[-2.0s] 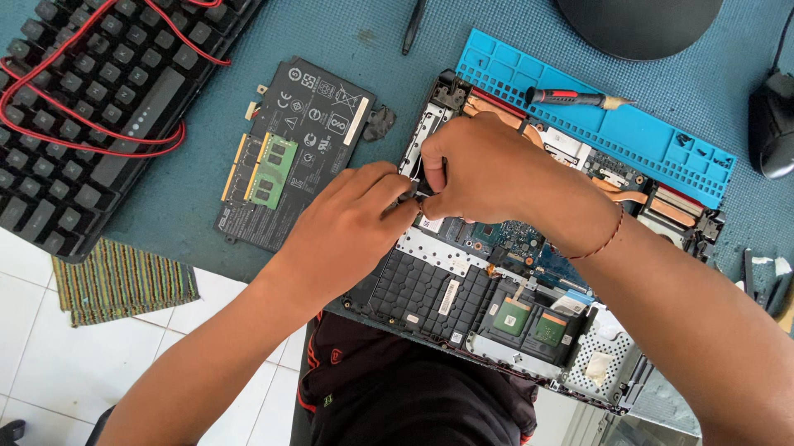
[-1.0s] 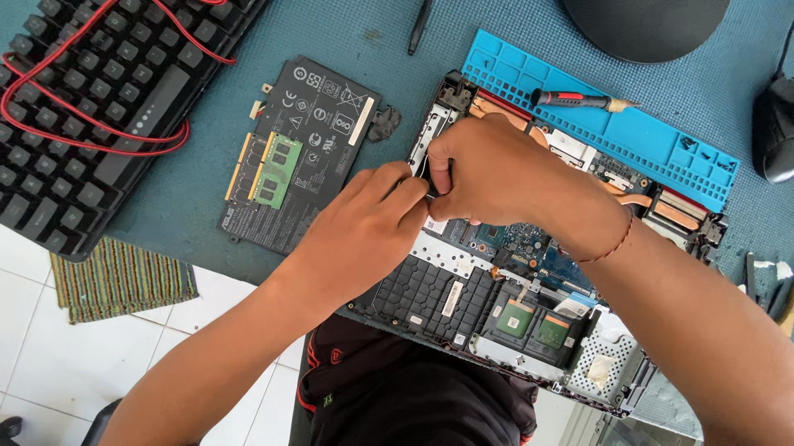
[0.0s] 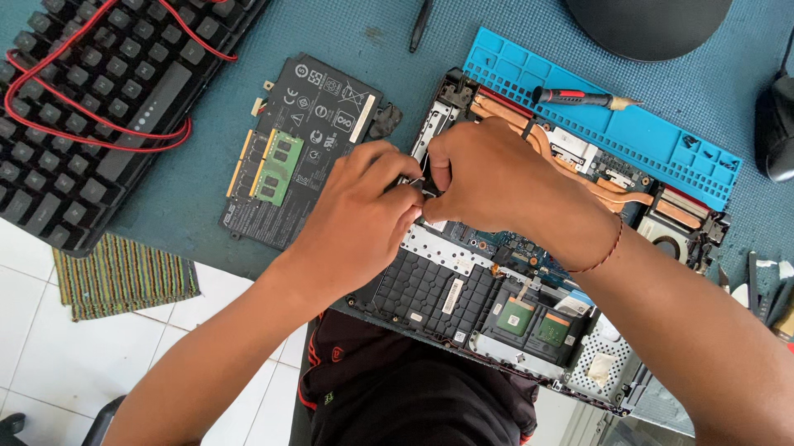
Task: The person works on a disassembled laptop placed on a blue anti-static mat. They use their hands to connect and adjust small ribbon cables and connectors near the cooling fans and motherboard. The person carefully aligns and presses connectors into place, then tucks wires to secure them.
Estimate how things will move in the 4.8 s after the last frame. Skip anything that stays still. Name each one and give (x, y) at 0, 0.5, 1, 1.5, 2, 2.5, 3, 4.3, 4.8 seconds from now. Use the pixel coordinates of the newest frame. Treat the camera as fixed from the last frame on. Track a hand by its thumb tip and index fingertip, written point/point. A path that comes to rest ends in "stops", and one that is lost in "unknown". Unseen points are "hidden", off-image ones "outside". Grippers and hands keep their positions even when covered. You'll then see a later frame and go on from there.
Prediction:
thin white antenna wire: (414, 181) (416, 179) (415, 178) (415, 179) (415, 178) (415, 177) (415, 178) (440, 178) (441, 178)
thin black antenna wire: (426, 195) (427, 195) (425, 202) (424, 202) (424, 201) (424, 201) (424, 194) (450, 195) hidden
left hand: (413, 206)/(410, 212) (412, 205)/(412, 209) (410, 204)/(409, 209) (411, 205)/(408, 210) (407, 207)/(405, 210) (410, 205)/(404, 211) (412, 205)/(406, 212) (465, 257)/(441, 214) (475, 250)/(463, 217)
right hand: (426, 211)/(446, 192) (444, 203)/(445, 193) (443, 201)/(441, 199) (429, 205)/(441, 195) (433, 208)/(445, 200) (429, 210)/(442, 195) (427, 208)/(441, 196) (556, 323)/(546, 258) (580, 297)/(579, 263)

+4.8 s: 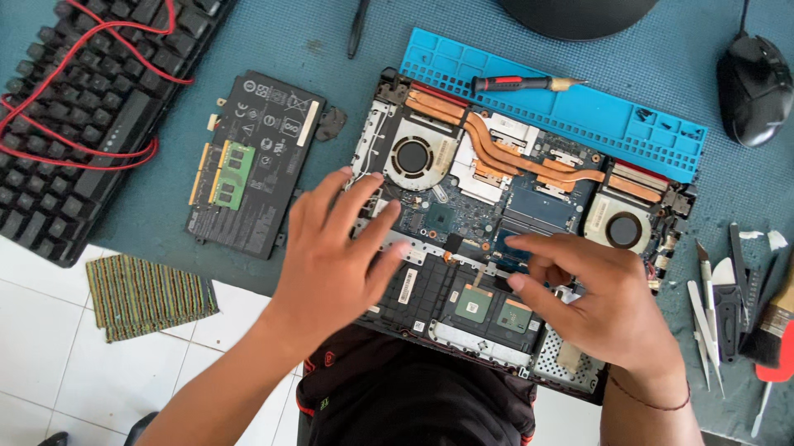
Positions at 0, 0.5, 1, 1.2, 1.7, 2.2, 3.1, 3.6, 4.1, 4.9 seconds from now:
left hand: (405, 240)/(393, 210) (410, 204)/(402, 207) (404, 203)/(401, 209) (402, 203)/(401, 211) (402, 200)/(398, 214) (405, 197)/(399, 209) (401, 198)/(400, 204) (403, 201)/(400, 207) stops
right hand: (516, 280)/(512, 246) (478, 265)/(472, 232) (447, 251)/(441, 219) stops

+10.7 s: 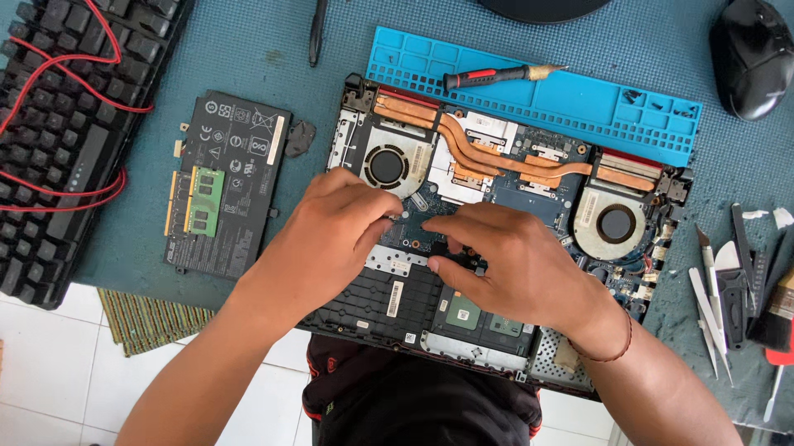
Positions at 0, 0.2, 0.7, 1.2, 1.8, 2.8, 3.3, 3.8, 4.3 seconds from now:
left hand: (383, 219)/(391, 218) (381, 212)/(391, 215) (391, 216)/(395, 219) (382, 219)/(383, 221) (362, 213)/(373, 218) (379, 201)/(379, 211) (386, 209)/(377, 215) (378, 209)/(379, 218) (381, 237)/(370, 213)

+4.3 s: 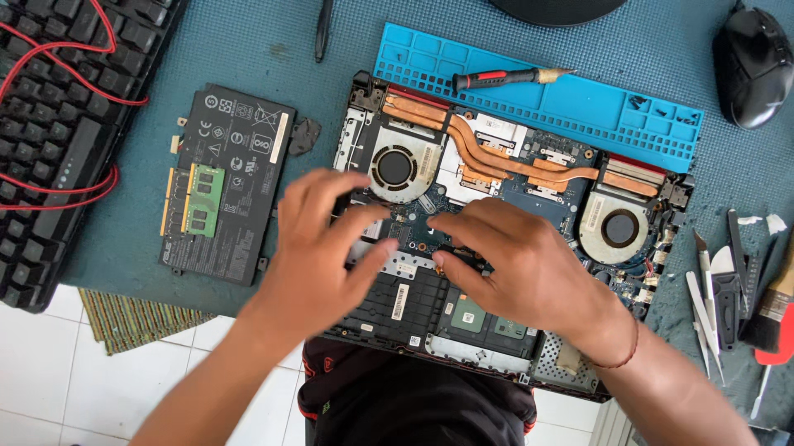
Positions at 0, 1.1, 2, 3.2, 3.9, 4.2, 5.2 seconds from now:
left hand: (394, 241)/(382, 215) (407, 260)/(395, 223) (414, 255)/(396, 217) (416, 249)/(390, 221) (378, 234)/(375, 213) (389, 219)/(378, 219) (414, 249)/(389, 221)
right hand: (434, 256)/(432, 226) (407, 213)/(400, 219) (399, 213)/(395, 226) (403, 219)/(390, 221) stops

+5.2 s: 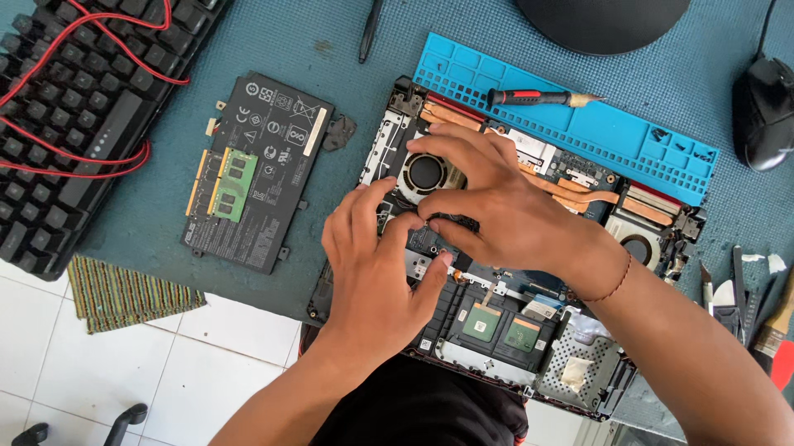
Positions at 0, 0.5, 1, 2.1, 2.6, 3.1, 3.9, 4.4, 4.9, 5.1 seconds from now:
left hand: (445, 252)/(420, 224) (421, 243)/(401, 222) (417, 238)/(412, 226) (416, 214)/(410, 220) (415, 213)/(410, 221) (414, 220)/(418, 212) (411, 219)/(408, 223) (387, 208)/(388, 197) (420, 225)/(420, 222) (413, 216)/(408, 221)

